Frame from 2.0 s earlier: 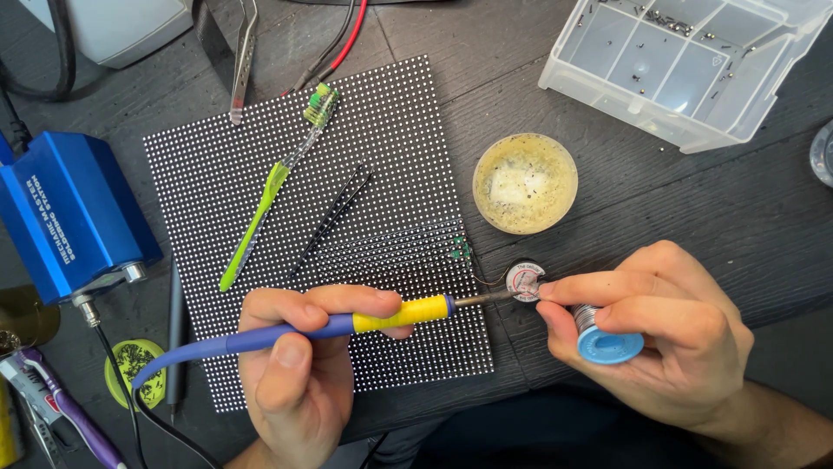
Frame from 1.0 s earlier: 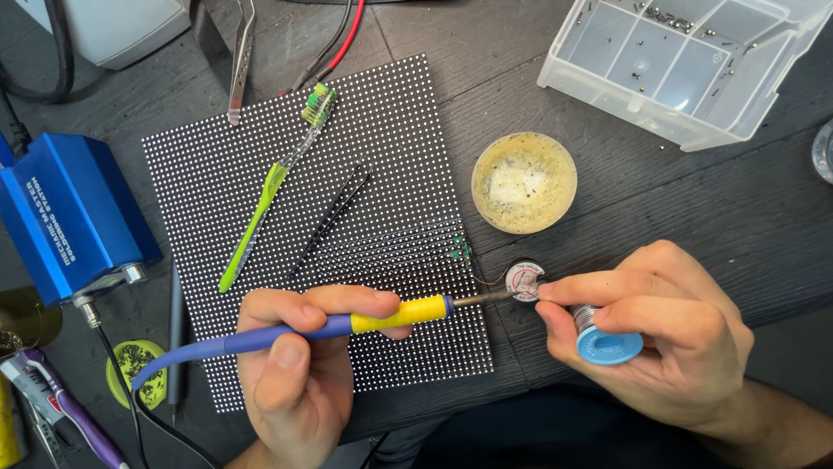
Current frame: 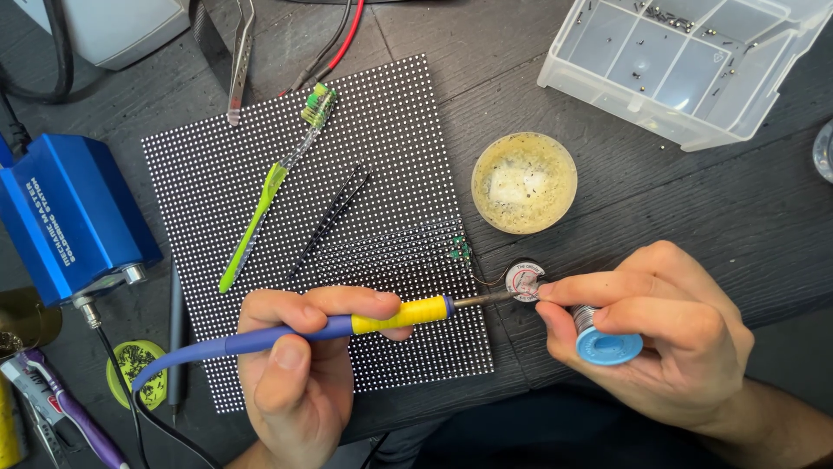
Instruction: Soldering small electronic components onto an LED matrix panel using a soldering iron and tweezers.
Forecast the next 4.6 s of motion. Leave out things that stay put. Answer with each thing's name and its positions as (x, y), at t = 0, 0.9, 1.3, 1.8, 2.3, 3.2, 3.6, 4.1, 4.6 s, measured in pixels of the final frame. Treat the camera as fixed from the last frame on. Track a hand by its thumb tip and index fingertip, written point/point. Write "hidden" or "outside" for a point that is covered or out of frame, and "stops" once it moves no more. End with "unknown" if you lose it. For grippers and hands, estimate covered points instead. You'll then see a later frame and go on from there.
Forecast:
blue and yellow soldering iron: (351, 323) (349, 324) (349, 324) (349, 324) (350, 324) (305, 334) (334, 387) (360, 377) (360, 376)
blue spool of solder wire: (603, 337) (604, 337) (603, 337) (603, 337) (605, 338) (600, 362) (554, 376) stops
left hand: (295, 339)/(312, 328) (293, 340)/(310, 329) (294, 339)/(310, 327) (293, 338)/(310, 326) (294, 340)/(311, 328) (246, 365)/(263, 340) (303, 449)/(300, 430) (341, 417)/(376, 361) (337, 420)/(382, 360)
right hand: (540, 296)/(606, 319) (542, 295)/(607, 321) (541, 295)/(607, 320) (542, 295)/(608, 318) (542, 296)/(608, 323) (538, 329)/(604, 343) (501, 351)/(558, 363) (502, 353)/(548, 354) (509, 352)/(555, 354)

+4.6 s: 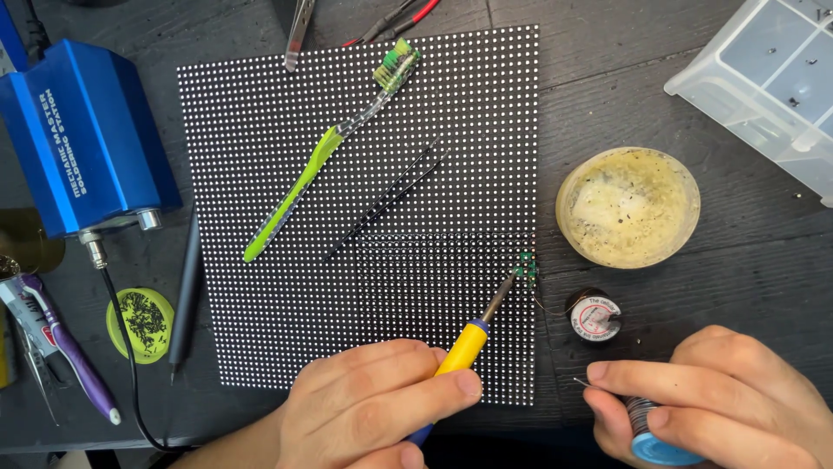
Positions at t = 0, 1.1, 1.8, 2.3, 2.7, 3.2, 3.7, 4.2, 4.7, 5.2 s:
blue and yellow soldering iron: (433, 401) (430, 403) (428, 405) (410, 393) (423, 378) (426, 375) (424, 371) (423, 371) (412, 373) (424, 372)
blue spool of solder wire: (659, 435) (660, 431) (662, 427) (698, 427) (717, 432) stops
left hand: (408, 456)/(458, 382) (404, 458)/(451, 387) (401, 461)/(451, 389) (352, 392)/(360, 379) (370, 374)/(371, 363) (378, 371)/(380, 358) (373, 365)/(379, 355) (371, 369)/(377, 355) (357, 376)/(361, 361) (370, 369)/(378, 356)
right hand: (592, 391)/(661, 412) (593, 392)/(674, 424) (588, 384)/(663, 410) (618, 373)/(700, 409) (628, 379)/(721, 413) stops

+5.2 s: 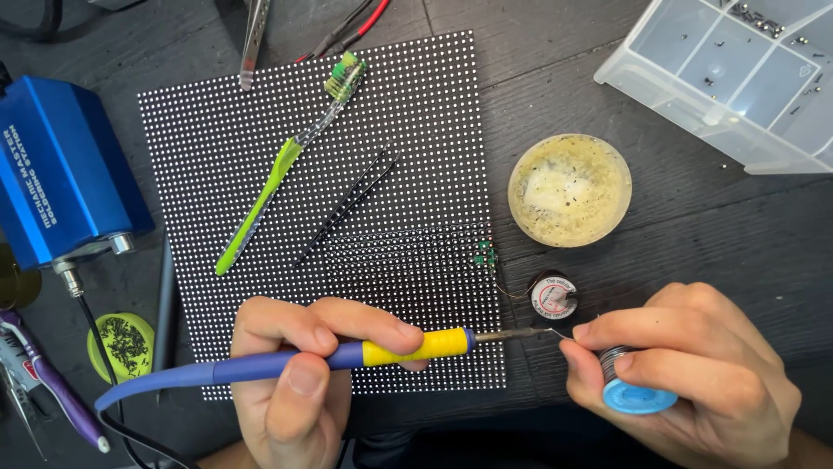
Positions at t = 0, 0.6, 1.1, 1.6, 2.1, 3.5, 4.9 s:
blue and yellow soldering iron: (363, 353) (362, 352) (369, 399) (369, 381) (371, 381) (370, 387) (372, 388)
blue spool of solder wire: (633, 383) (634, 383) (575, 423) (549, 411) hidden hidden hidden
left hand: (310, 353)/(320, 342) (309, 355)/(319, 344) (326, 451)/(370, 395) (339, 431)/(401, 367) (345, 431)/(402, 366) (347, 437)/(406, 372) (351, 440)/(407, 371)
right hand: (564, 345)/(634, 367) (565, 346)/(635, 368) (516, 379)/(599, 432) (501, 372)/(531, 393) (500, 371)/(518, 383) (500, 372)/(524, 395) (501, 370)/(533, 400)

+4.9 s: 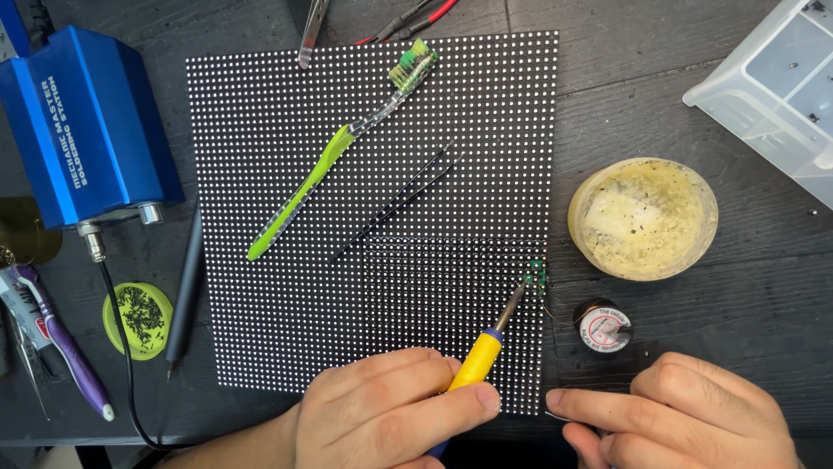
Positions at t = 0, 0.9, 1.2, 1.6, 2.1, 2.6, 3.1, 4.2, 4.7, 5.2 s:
blue and yellow soldering iron: (445, 413) (444, 415) (444, 413) (444, 412) (436, 421) (386, 462) outside (462, 393) stops
left hand: outside/(479, 397) outside/(480, 399) outside/(476, 396) outside/(475, 396) outside/(468, 405) outside outside (485, 381)/(500, 379) stops
right hand: (570, 404)/(600, 440) (569, 404)/(616, 454) (569, 405)/(612, 448) (571, 405)/(603, 445) (571, 405)/(609, 450) (582, 431)/(643, 454) (583, 452)/outside (563, 387)/(539, 361) stops

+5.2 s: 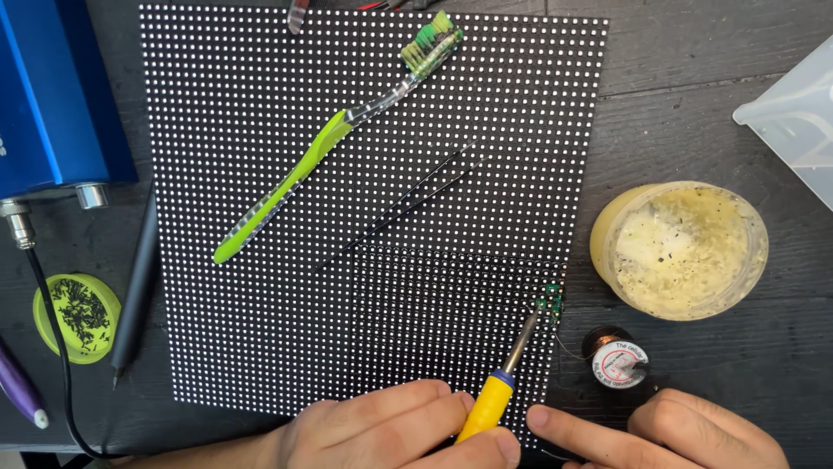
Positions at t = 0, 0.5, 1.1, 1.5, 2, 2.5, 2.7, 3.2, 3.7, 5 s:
blue and yellow soldering iron: (461, 451) (460, 451) (461, 451) (461, 450) (459, 451) (458, 453) (456, 453) outside hidden hidden
blue spool of solder wire: hidden hidden hidden hidden hidden hidden hidden hidden outside (800, 377)
left hand: (484, 430)/(511, 434) (483, 429)/(510, 434) (484, 433)/(510, 438) (484, 431)/(512, 435) (478, 434)/(506, 439) (482, 431)/(507, 438) (478, 427)/(501, 440) outside unknown
right hand: (571, 431)/(542, 401) (578, 433)/(540, 401) (583, 435)/(541, 402) (579, 436)/(540, 403) (582, 435)/(542, 403) (580, 431)/(542, 401) (577, 437)/(539, 403) (593, 463)/(585, 444) outside/(772, 468) (720, 366)/(774, 336)

